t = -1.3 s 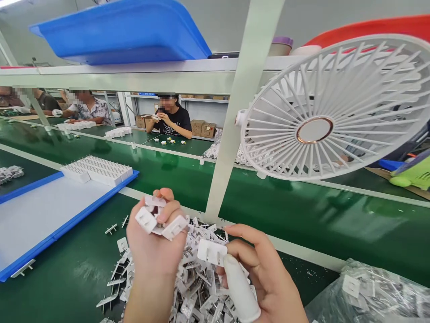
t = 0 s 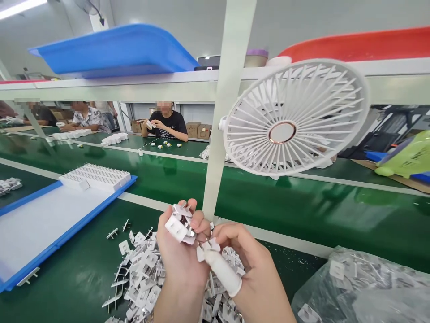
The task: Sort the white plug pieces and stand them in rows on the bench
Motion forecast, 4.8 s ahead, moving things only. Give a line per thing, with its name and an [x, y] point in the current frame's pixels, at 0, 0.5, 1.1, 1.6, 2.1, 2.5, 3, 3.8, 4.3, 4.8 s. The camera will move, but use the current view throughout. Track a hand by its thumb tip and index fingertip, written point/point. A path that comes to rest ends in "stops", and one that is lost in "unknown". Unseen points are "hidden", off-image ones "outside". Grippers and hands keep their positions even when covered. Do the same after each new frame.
bunch of white plug pieces: [181, 224] [175, 225] [181, 222] [180, 222] [183, 223] [183, 226] [185, 225] [171, 219] [212, 234] [223, 241]
white plug piece: [208, 249] [207, 262] [208, 256] [208, 253] [207, 251] [203, 253] [208, 251] hidden hidden hidden
left hand: [176, 207]/[181, 207] [172, 207]/[175, 204] [178, 204]/[182, 204] [179, 207]/[182, 206] [184, 206]/[186, 205] [187, 211]/[190, 205] [189, 208]/[193, 207] [172, 205]/[172, 202] [205, 212]/[219, 217] unknown
right hand: [210, 247]/[215, 249] [206, 270]/[209, 240] unknown

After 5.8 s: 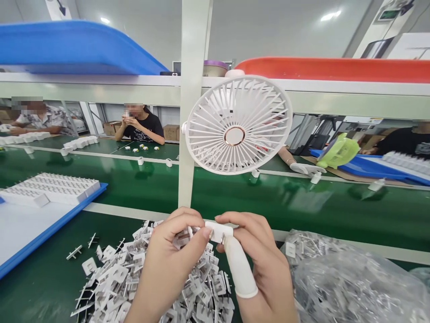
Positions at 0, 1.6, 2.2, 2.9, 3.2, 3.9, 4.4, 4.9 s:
bunch of white plug pieces: [187, 237] [183, 238] [188, 246] [186, 246] [186, 245] [162, 228] [178, 234] [194, 240]
white plug piece: [218, 231] [227, 232] [221, 242] [222, 241] [219, 241] hidden hidden hidden
left hand: [209, 225]/[210, 237] [207, 222]/[210, 245] [211, 232]/[213, 258] [211, 237]/[209, 256] [210, 238]/[206, 257] [182, 211]/[184, 233] [152, 192]/[153, 190] [205, 212]/[211, 214]
right hand: [229, 242]/[217, 250] [235, 229]/[238, 254] [232, 237]/[235, 263] [257, 223]/[242, 260] [225, 228]/[226, 252] [213, 262]/[198, 264] [214, 260]/[199, 261] [197, 248]/[189, 227]

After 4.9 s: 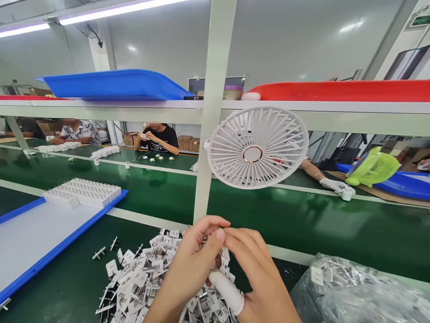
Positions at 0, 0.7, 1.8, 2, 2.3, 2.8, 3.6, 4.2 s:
bunch of white plug pieces: [214, 251] [220, 277] [191, 255] [180, 248] [185, 251] [197, 253] [194, 257] [185, 250]
white plug piece: hidden [242, 250] [234, 265] [212, 250] hidden hidden hidden hidden
white plug piece: hidden hidden hidden hidden [197, 244] [220, 254] [230, 254] hidden
left hand: [225, 225]/[229, 228] [239, 240]/[253, 269] [217, 238]/[216, 267] [188, 224]/[193, 230] [198, 234]/[204, 229] [215, 238]/[211, 213] [219, 239]/[213, 269] [195, 221]/[197, 241]
right hand: [217, 260]/[210, 238] [239, 261]/[241, 237] [234, 272]/[233, 250] [216, 259]/[207, 246] [204, 275]/[191, 264] [233, 265]/[222, 258] [235, 264]/[254, 237] [206, 281]/[190, 274]

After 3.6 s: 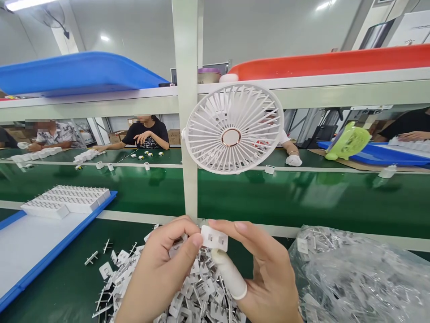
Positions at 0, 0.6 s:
bunch of white plug pieces: [178, 247] [170, 241]
left hand: [202, 225]/[199, 255] [178, 211]/[183, 231]
right hand: [221, 247]/[233, 218] [200, 266]/[184, 262]

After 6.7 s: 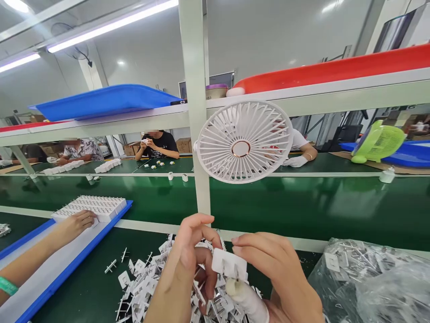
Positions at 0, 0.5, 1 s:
white plug piece: [230, 265] [230, 276] hidden
left hand: [190, 236]/[216, 225] [220, 250]/[208, 288] [168, 240]/[153, 257]
right hand: [233, 274]/[231, 254] [232, 282]/[230, 260] [263, 272]/[237, 249]

